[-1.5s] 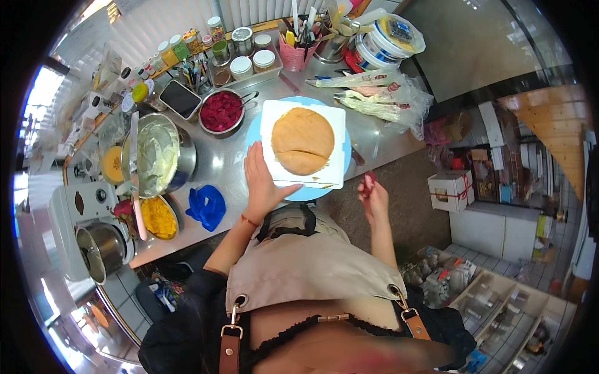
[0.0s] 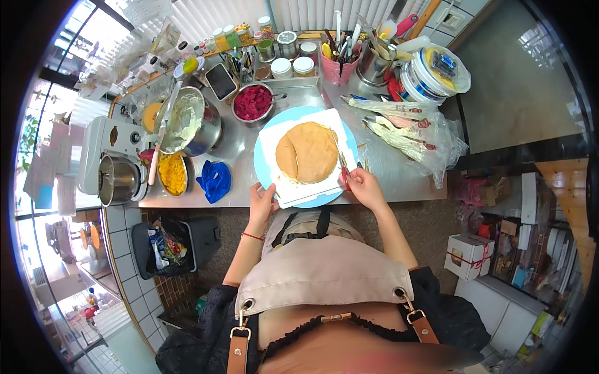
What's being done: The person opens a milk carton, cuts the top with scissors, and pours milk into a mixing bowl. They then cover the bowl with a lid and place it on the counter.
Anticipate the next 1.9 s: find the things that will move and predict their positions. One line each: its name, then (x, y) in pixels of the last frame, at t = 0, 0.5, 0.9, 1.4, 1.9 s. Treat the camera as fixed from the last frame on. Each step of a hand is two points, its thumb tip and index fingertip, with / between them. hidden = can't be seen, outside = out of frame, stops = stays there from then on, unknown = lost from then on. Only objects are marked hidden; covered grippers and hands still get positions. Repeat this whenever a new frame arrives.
red-handled scissors: (343, 168) (342, 177) (339, 178) (343, 182) (342, 195)
left hand: (273, 184)/(267, 183) (291, 163)/(276, 146) (276, 155)/(264, 138) (268, 186)/(276, 192) (262, 184)/(272, 184)
right hand: (347, 177)/(349, 183) (345, 186)/(348, 190) (340, 188)/(343, 192) (342, 190)/(340, 194) (341, 209)/(338, 214)

